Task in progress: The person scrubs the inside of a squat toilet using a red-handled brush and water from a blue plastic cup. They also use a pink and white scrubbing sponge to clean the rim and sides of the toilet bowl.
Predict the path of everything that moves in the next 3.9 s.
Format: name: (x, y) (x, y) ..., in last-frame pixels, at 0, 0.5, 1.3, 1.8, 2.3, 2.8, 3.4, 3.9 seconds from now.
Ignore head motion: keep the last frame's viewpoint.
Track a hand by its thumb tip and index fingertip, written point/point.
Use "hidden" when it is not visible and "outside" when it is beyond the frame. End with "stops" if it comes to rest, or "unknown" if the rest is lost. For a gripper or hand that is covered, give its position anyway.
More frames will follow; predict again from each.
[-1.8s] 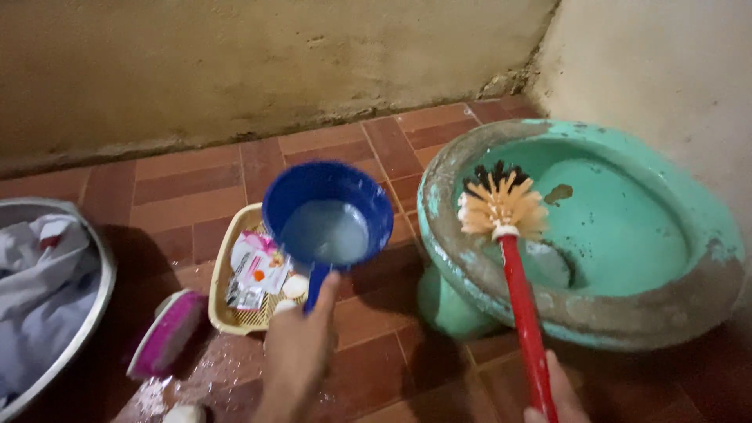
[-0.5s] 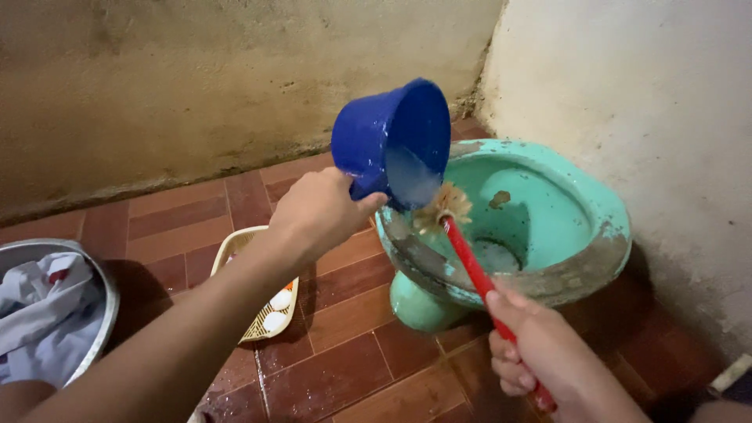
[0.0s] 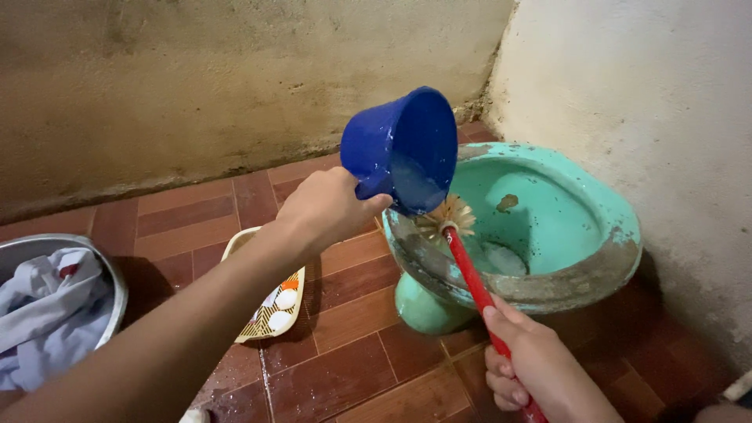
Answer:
blue plastic dipper cup: (401, 150) (403, 136) (359, 136) (277, 217) (329, 285) (342, 285) (329, 284) (324, 287)
red-handled toilet brush: (475, 282) (492, 259) (462, 257) (403, 343) (428, 351) (457, 381) (444, 373) (446, 373)
left hand: (389, 203)/(363, 198) (386, 190)/(360, 189) (338, 195)/(313, 204) (274, 270)/(254, 308) (321, 326)/(312, 370) (335, 319)/(326, 355) (326, 324)/(318, 362) (322, 327)/(316, 365)
right hand: (484, 312)/(480, 297) (510, 280)/(506, 298) (474, 302)/(471, 277) (431, 397)/(426, 371) (456, 401)/(450, 389) outside/(483, 415) outside/(471, 413) outside/(468, 415)

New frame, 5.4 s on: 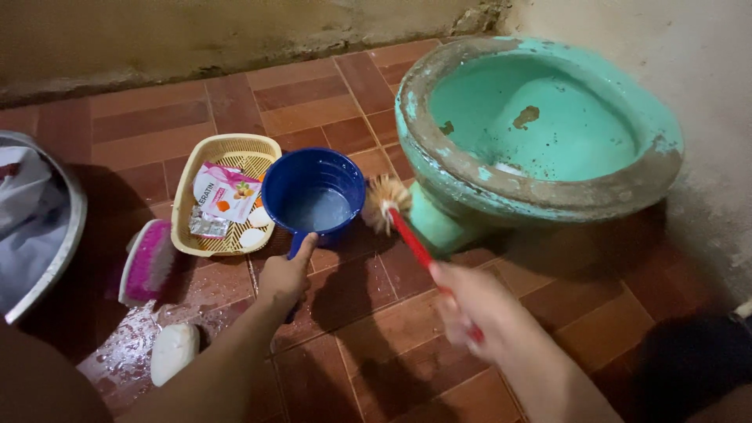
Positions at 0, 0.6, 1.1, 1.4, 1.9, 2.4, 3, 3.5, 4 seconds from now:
red-handled toilet brush: (421, 254) (416, 263) (463, 320) (416, 264) (487, 302) (439, 252) (425, 237) (441, 308) (415, 255)
left hand: (315, 238)/(306, 274) (315, 241)/(308, 278) (312, 238)/(303, 277) (313, 238)/(305, 277) (315, 237)/(305, 277) (315, 240)/(306, 276) (320, 240)/(311, 277) (316, 233)/(305, 274) (316, 223)/(303, 267)
right hand: (435, 266)/(444, 287) (434, 279)/(452, 307) (495, 349)/(523, 394) (435, 275)/(441, 293) (546, 345)/(585, 393) (468, 266)/(490, 303) (449, 255)/(454, 275) (472, 348)/(500, 392) (431, 271)/(442, 302)

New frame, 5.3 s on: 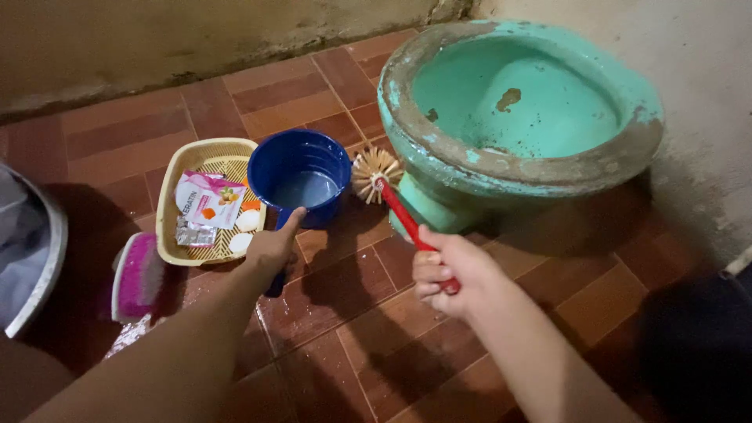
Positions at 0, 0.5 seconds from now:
red-handled toilet brush: (403, 216) (453, 294)
right hand: (424, 230)/(422, 245) (498, 327)/(468, 335)

